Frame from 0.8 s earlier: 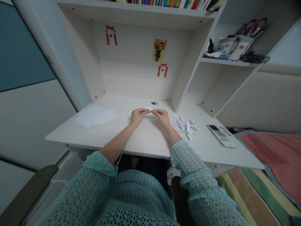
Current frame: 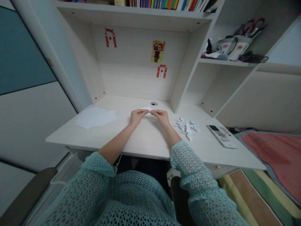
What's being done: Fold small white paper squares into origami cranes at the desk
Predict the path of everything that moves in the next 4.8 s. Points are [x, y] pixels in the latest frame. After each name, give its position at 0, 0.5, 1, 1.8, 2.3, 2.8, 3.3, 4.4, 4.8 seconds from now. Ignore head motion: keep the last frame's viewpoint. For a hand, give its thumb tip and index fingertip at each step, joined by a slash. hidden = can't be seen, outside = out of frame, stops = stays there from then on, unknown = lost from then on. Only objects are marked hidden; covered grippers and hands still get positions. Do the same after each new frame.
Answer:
left hand: [149, 111]/[148, 111] [148, 111]/[147, 110] [148, 110]/[148, 109] [149, 110]/[148, 110] [148, 110]/[148, 110] [148, 110]/[147, 109] [148, 110]/[147, 110] [149, 112]/[147, 111] [149, 112]/[141, 111]

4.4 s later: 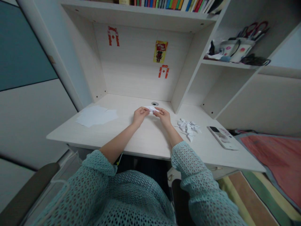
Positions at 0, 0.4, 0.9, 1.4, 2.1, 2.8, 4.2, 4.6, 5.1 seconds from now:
left hand: [150, 111]/[148, 111] [151, 112]/[142, 111] [151, 113]/[144, 111] [151, 112]/[145, 111] [151, 112]/[143, 111] [149, 111]/[142, 110] [150, 112]/[149, 111] stops

